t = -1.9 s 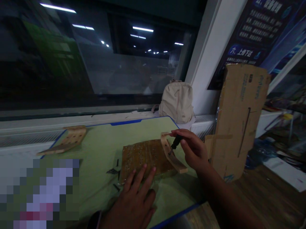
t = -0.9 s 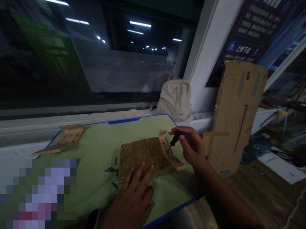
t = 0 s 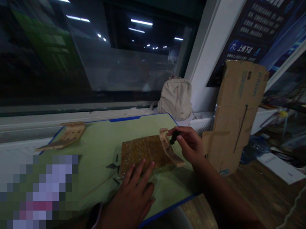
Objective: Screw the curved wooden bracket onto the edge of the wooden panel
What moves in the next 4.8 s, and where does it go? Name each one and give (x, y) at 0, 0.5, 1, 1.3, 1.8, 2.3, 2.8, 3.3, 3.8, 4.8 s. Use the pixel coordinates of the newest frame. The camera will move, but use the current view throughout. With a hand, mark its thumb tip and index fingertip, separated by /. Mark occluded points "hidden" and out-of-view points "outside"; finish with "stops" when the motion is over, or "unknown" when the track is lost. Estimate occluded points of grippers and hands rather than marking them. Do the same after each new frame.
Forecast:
black-handled screwdriver: (173, 139) (177, 144) (174, 139) (176, 140) (176, 139) stops
right hand: (178, 137)/(176, 130) (183, 144)/(171, 135) (181, 137)/(178, 130) (179, 133)/(181, 130) (179, 133)/(180, 126) (178, 134)/(180, 124) (180, 134)/(181, 125) (180, 135)/(183, 129) (181, 133)/(184, 130) (180, 135)/(174, 125)

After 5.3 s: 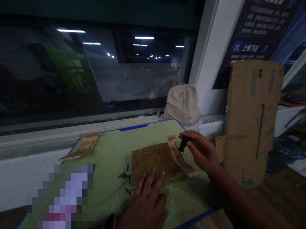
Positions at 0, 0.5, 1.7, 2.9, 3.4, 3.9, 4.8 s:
right hand: (187, 142)/(183, 135) (189, 139)/(184, 133) (187, 141)/(189, 136) (189, 142)/(192, 137) (189, 141)/(193, 133) (187, 143)/(194, 136) (189, 143)/(187, 136)

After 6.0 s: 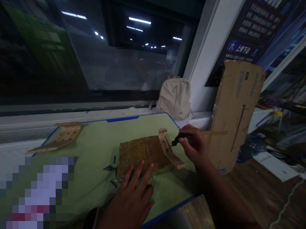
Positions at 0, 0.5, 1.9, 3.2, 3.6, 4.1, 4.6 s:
right hand: (179, 139)/(178, 132) (176, 139)/(179, 131) (177, 136)/(179, 129) (175, 136)/(173, 126) (174, 138)/(178, 129) (179, 138)/(181, 133) (179, 139)/(175, 132)

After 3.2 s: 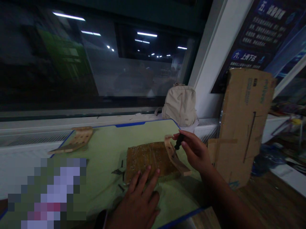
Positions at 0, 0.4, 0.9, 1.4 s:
right hand: (182, 143)/(179, 132) (181, 144)/(184, 136) (186, 145)/(187, 139) (185, 145)/(181, 138)

